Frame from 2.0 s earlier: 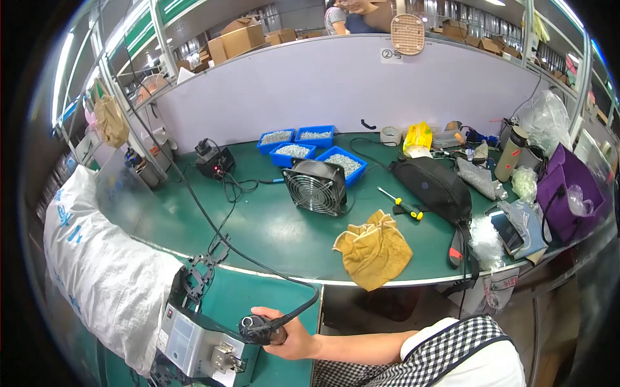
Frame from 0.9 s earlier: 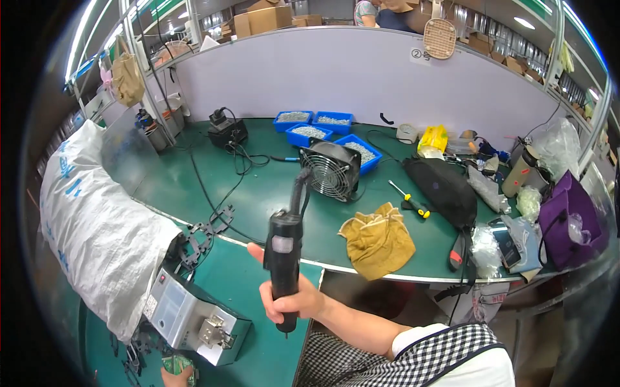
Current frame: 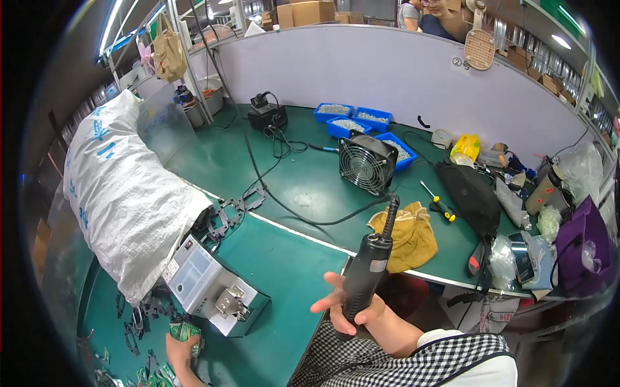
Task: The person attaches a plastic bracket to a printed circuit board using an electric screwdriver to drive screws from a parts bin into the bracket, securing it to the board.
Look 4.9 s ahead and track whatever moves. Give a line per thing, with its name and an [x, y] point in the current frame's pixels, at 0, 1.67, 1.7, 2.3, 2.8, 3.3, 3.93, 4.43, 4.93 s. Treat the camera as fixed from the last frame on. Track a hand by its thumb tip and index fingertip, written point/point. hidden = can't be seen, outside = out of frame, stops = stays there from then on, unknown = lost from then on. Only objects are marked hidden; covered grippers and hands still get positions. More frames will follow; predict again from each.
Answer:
black electric screwdriver: [362, 283] [344, 276] [345, 276] [327, 240] [323, 235] [310, 235] [306, 230] [321, 262] [290, 282]
right hand: [363, 322]/[324, 274] [335, 308]/[316, 261] [336, 307]/[316, 260] [313, 265]/[310, 216] [305, 256]/[307, 213] [292, 253]/[300, 214] [287, 246]/[296, 209] [298, 282]/[308, 242] [280, 298]/[284, 262]

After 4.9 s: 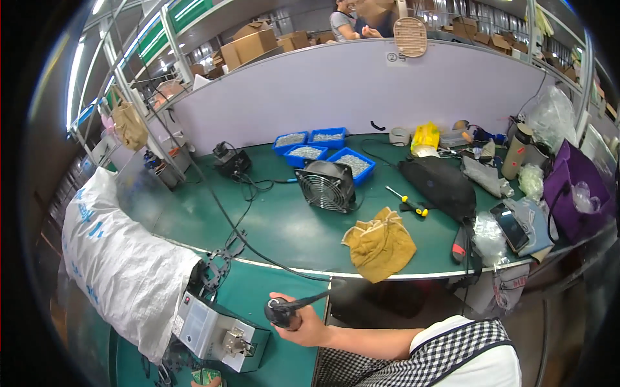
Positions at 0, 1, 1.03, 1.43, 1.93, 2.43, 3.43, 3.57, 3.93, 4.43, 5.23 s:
black electric screwdriver: [283, 313] [265, 263] [263, 259] [284, 280] [288, 275] [242, 271] [256, 259] [234, 276] [232, 284] [276, 318] [280, 320]
right hand: [277, 329]/[272, 297] [269, 275]/[267, 232] [270, 271]/[267, 228] [268, 281]/[269, 241] [280, 290]/[279, 256] [252, 279]/[244, 253] [247, 274]/[246, 245] [239, 284]/[231, 256] [240, 291]/[228, 262] [271, 329]/[264, 293] [275, 331]/[269, 301]

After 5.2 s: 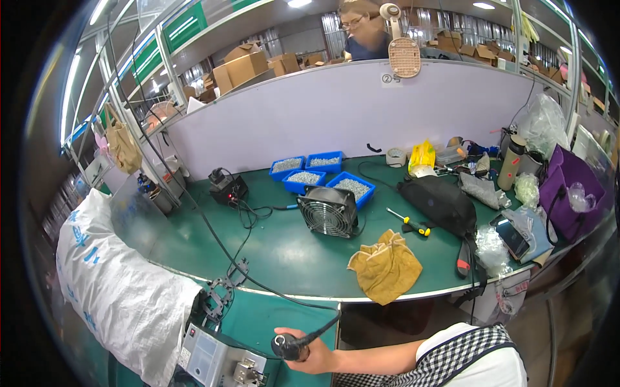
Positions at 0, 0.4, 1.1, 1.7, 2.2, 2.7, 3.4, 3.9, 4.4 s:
black electric screwdriver: [290, 348] [287, 357] [288, 299] [305, 287] [310, 301] [309, 305] [300, 337] [300, 343] [296, 348]
right hand: [285, 359]/[277, 330] [281, 362]/[275, 331] [279, 325]/[271, 286] [289, 314]/[288, 266] [299, 322]/[297, 284] [294, 331]/[291, 306] [291, 349]/[286, 320] [290, 356]/[285, 322] [288, 356]/[283, 322]

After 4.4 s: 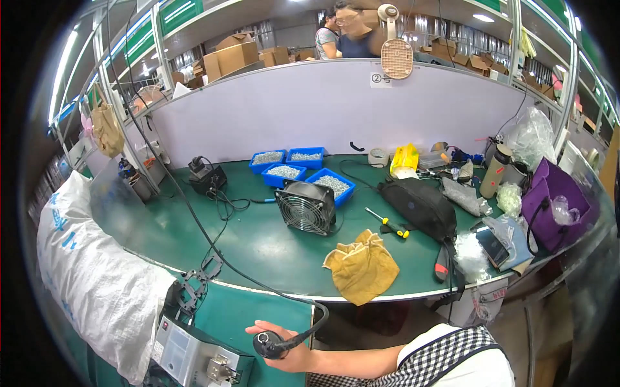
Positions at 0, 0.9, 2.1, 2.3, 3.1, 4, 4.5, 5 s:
black electric screwdriver: [270, 345] [269, 356] [289, 364] [290, 359] [284, 365] [311, 333] [299, 329] [283, 310]
right hand: [262, 354]/[257, 319] [262, 370]/[257, 333] [272, 374]/[263, 333] [269, 368]/[263, 328] [268, 375]/[259, 334] [282, 351]/[279, 321] [276, 345]/[271, 317] [263, 326]/[259, 303]

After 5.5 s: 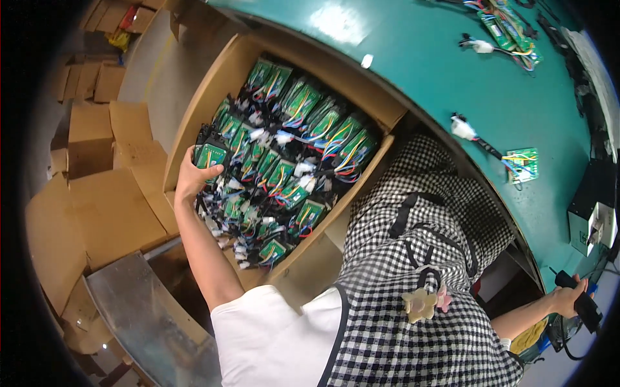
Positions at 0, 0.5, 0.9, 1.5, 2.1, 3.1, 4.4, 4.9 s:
black electric screwdriver: [579, 301] [587, 278] [581, 290] [551, 304] [551, 278] [555, 293] [606, 274] [598, 260]
stack of green circuit boards with brackets: [210, 158] [259, 235] [261, 218] hidden hidden hidden hidden hidden
green circuit board with wires: [521, 165] [521, 165] [521, 165] [521, 165] hidden [493, 155] [544, 182] [541, 188]
black plastic bracket: hidden hidden hidden hidden [537, 123] [540, 150] [540, 150] [525, 190]
left hand: [222, 168]/[205, 149] [265, 246]/[252, 215] [265, 221]/[244, 212] [424, 17]/[424, 3] [536, 126]/[533, 111] [467, 173]/[473, 124] [512, 183]/[536, 161] [514, 189]/[535, 170]
right hand: [584, 280]/[590, 289] [589, 261]/[597, 269] [583, 264]/[587, 268] [555, 258]/[571, 271] [557, 255]/[574, 266] [560, 260]/[574, 275] unknown

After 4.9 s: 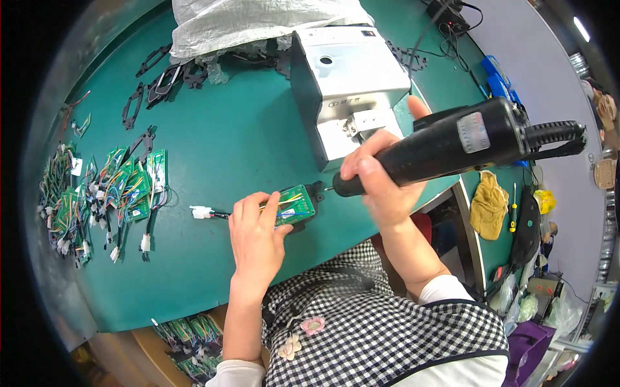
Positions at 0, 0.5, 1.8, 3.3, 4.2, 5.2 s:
black electric screwdriver: [436, 147] [377, 134] [413, 159] [339, 135] [493, 102] [334, 183]
green circuit board with wires: [292, 205] [295, 209] [307, 203] [300, 214] [310, 200] hidden
black plastic bracket: [301, 205] [300, 210] [313, 203] [305, 222] [317, 201] hidden
left hand: [284, 230]/[276, 197] [287, 230]/[279, 198] [294, 228]/[288, 198] [298, 231]/[287, 215] [297, 225]/[286, 206] [290, 212]/[290, 207]
right hand: [361, 160]/[412, 97] [303, 166]/[333, 112] [348, 182]/[383, 124] [274, 174]/[295, 111] [424, 98]/[466, 57] [277, 229]/[267, 178]

